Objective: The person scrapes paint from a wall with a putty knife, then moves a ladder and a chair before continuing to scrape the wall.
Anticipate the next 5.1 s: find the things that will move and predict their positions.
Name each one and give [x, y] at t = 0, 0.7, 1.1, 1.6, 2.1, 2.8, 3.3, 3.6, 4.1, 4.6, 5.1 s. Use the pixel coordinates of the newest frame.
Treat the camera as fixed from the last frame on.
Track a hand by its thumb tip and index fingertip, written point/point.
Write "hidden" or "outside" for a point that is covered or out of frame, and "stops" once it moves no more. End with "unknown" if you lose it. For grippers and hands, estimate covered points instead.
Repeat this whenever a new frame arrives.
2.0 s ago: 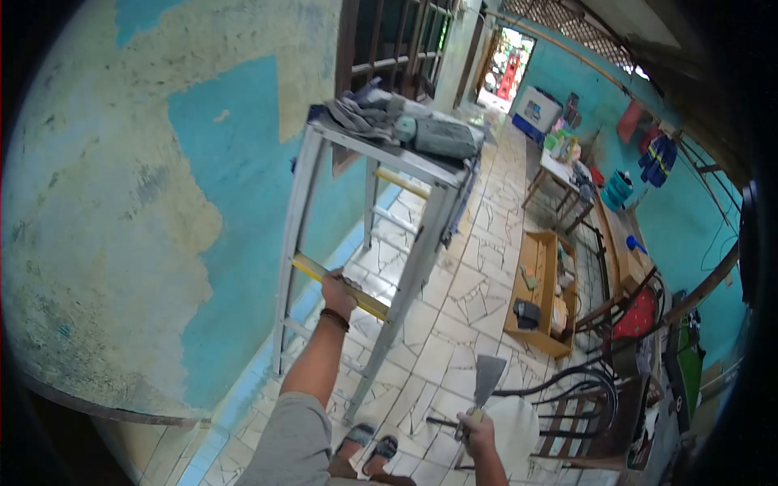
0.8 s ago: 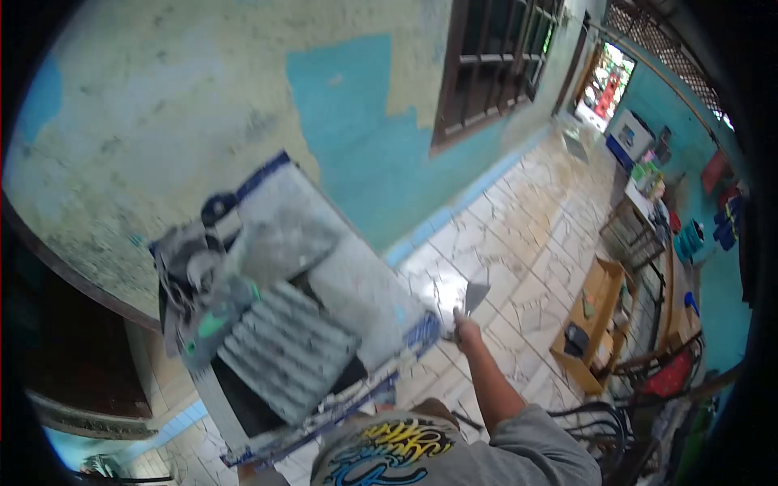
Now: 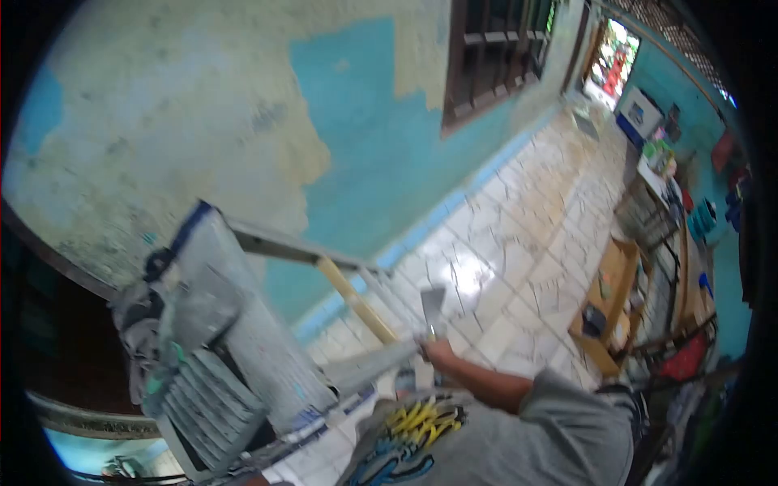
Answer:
aluminium stepladder with yellow rungs: [286, 334] [278, 353] [274, 351] [268, 373] [303, 335] [334, 296] [329, 282] [339, 292] stops
metal putty knife with yellowish handle: [433, 321] [427, 332] [412, 329] [529, 293] [520, 229] [496, 226] [491, 232] [493, 245] [490, 238] [515, 217] [507, 198]
left hand: [231, 399]/[230, 398] [208, 453]/[208, 452] [215, 454]/[216, 453] [306, 483]/[306, 481] [346, 313]/[334, 304] [404, 281]/[365, 262] [408, 279]/[372, 261] [408, 287]/[372, 265] [405, 288]/[369, 265] [453, 372]/[450, 379] [350, 265]/[341, 274]
right hand: [414, 337]/[419, 344] [411, 344]/[408, 348] [404, 346]/[402, 350] [522, 308]/[526, 309] [524, 244]/[528, 244] [506, 243]/[509, 242] [500, 252]/[504, 251] [499, 264]/[504, 264] [499, 258]/[504, 257] [523, 231]/[527, 231] [517, 212]/[520, 212]

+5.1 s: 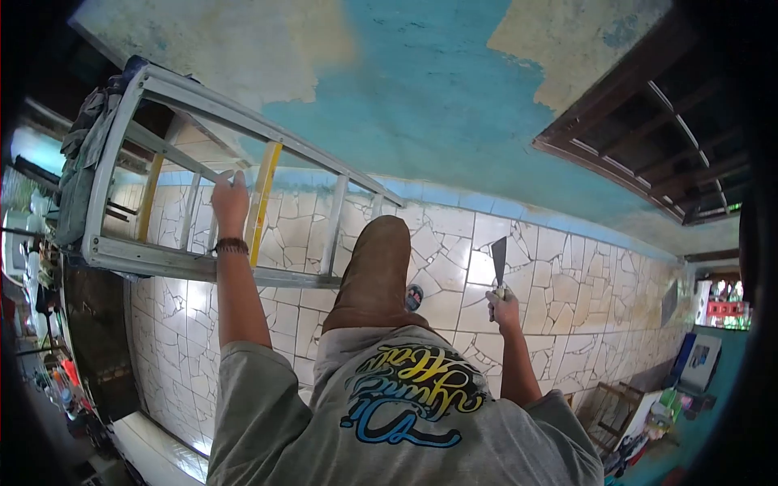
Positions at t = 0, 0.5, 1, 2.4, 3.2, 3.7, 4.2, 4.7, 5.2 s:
metal putty knife with yellowish handle: [500, 270] [446, 134] outside hidden hidden hidden hidden hidden hidden
left hand: [238, 171]/[235, 171] [262, 180]/[254, 172] [268, 182]/[267, 196] [172, 51]/[162, 73] unknown
right hand: [488, 293]/[492, 296] [439, 165]/[452, 164] outside unknown

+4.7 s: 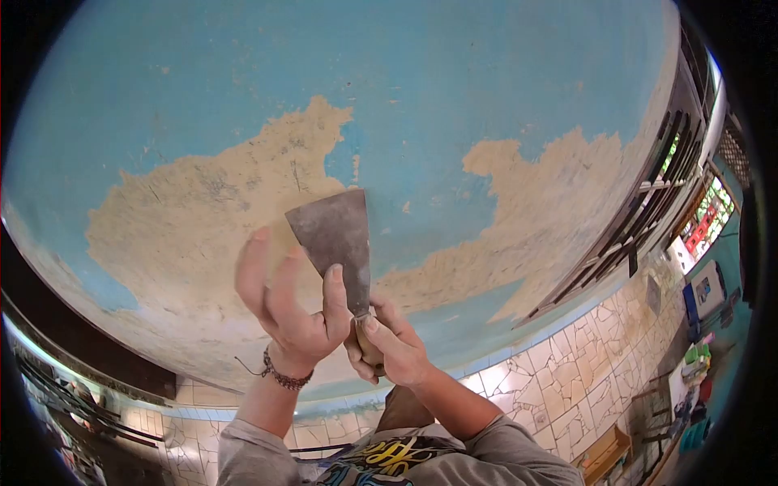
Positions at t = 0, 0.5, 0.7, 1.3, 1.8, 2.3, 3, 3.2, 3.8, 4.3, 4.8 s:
metal putty knife with yellowish handle: [350, 273] [335, 279] [336, 279] [340, 278] [342, 266] [350, 277] [340, 273] [342, 271] [342, 273] [326, 271] [330, 258]
left hand: [318, 271]/[309, 243] [332, 273]/[349, 241] [340, 271]/[352, 239] [347, 267]/[355, 247] [340, 253]/[361, 235] [355, 262]/[362, 244] [345, 254]/[355, 236] [346, 253]/[356, 235] [345, 252]/[354, 236] [326, 253]/[337, 238] [326, 232]/[349, 214]
right hand: [369, 320]/[347, 288] [352, 323]/[355, 273] [353, 320]/[352, 269] [360, 319]/[357, 272] [362, 309]/[356, 260] [369, 317]/[362, 270] [357, 316]/[355, 261] [360, 314]/[357, 260] [361, 314]/[356, 266] [342, 313]/[343, 258] [349, 299]/[350, 244]

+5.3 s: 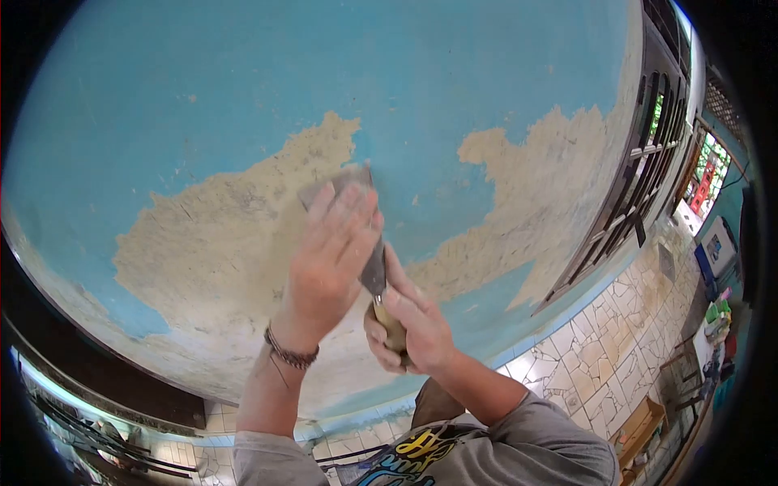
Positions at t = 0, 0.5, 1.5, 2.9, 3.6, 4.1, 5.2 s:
metal putty knife with yellowish handle: [366, 259] [371, 257] [367, 237] [374, 241] [369, 221] [371, 242] [371, 231]
left hand: [358, 240]/[379, 219] [365, 239]/[382, 217] [359, 219]/[380, 195] [359, 223]/[384, 204] [359, 203]/[383, 185] [351, 228]/[380, 204] [359, 215]/[384, 190]
right hand: [388, 290]/[377, 250] [393, 291]/[382, 247] [392, 271]/[380, 226] [405, 275]/[384, 232] [402, 254]/[376, 217] [400, 278]/[377, 238] [401, 265]/[379, 223]

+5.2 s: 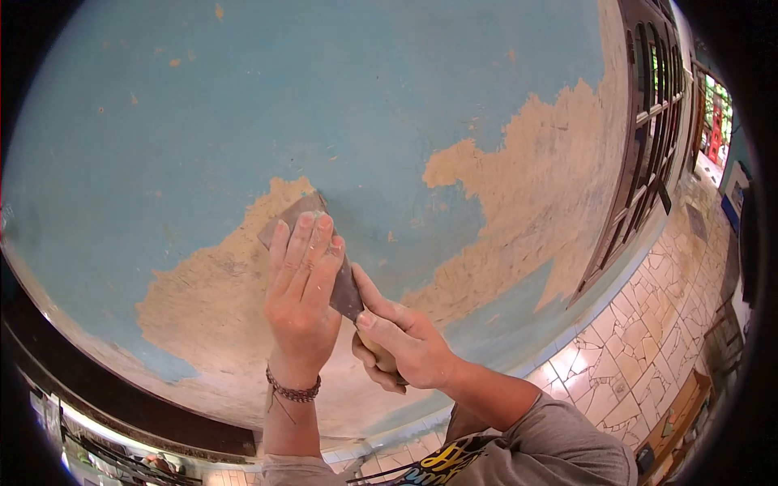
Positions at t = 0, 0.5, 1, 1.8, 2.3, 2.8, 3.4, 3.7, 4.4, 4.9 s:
metal putty knife with yellowish handle: [336, 283] [343, 289] [338, 280] [346, 306] [331, 294] [336, 302] [339, 294] [349, 304] [339, 293] [327, 283]
left hand: [324, 268]/[339, 243] [331, 275]/[344, 255] [327, 272]/[341, 249] [333, 292]/[345, 271] [322, 282]/[333, 261] [325, 288]/[334, 267] [324, 280]/[335, 257] [342, 291]/[348, 272] [332, 279]/[338, 260] [319, 269]/[325, 248]
right hand: [365, 315]/[349, 271] [373, 322]/[357, 281] [371, 314]/[356, 272] [371, 338]/[357, 296] [360, 327]/[347, 284] [363, 333]/[349, 293] [366, 325]/[352, 283] [376, 334]/[363, 295] [368, 327]/[353, 288] [355, 318]/[339, 278]

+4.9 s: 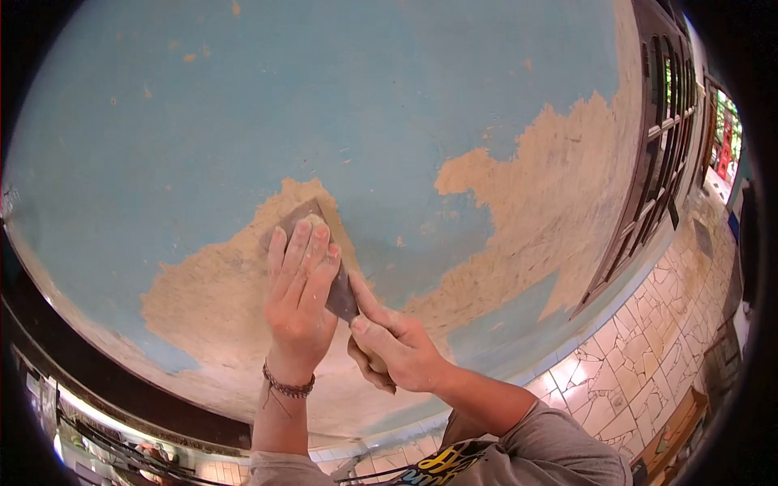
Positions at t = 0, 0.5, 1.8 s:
metal putty knife with yellowish handle: [334, 286] [386, 341] [399, 351]
left hand: [327, 271]/[334, 250] [385, 335]/[387, 323] [397, 350]/[402, 333]
right hand: [361, 321]/[346, 281] [401, 365]/[386, 361] [407, 362]/[410, 393]

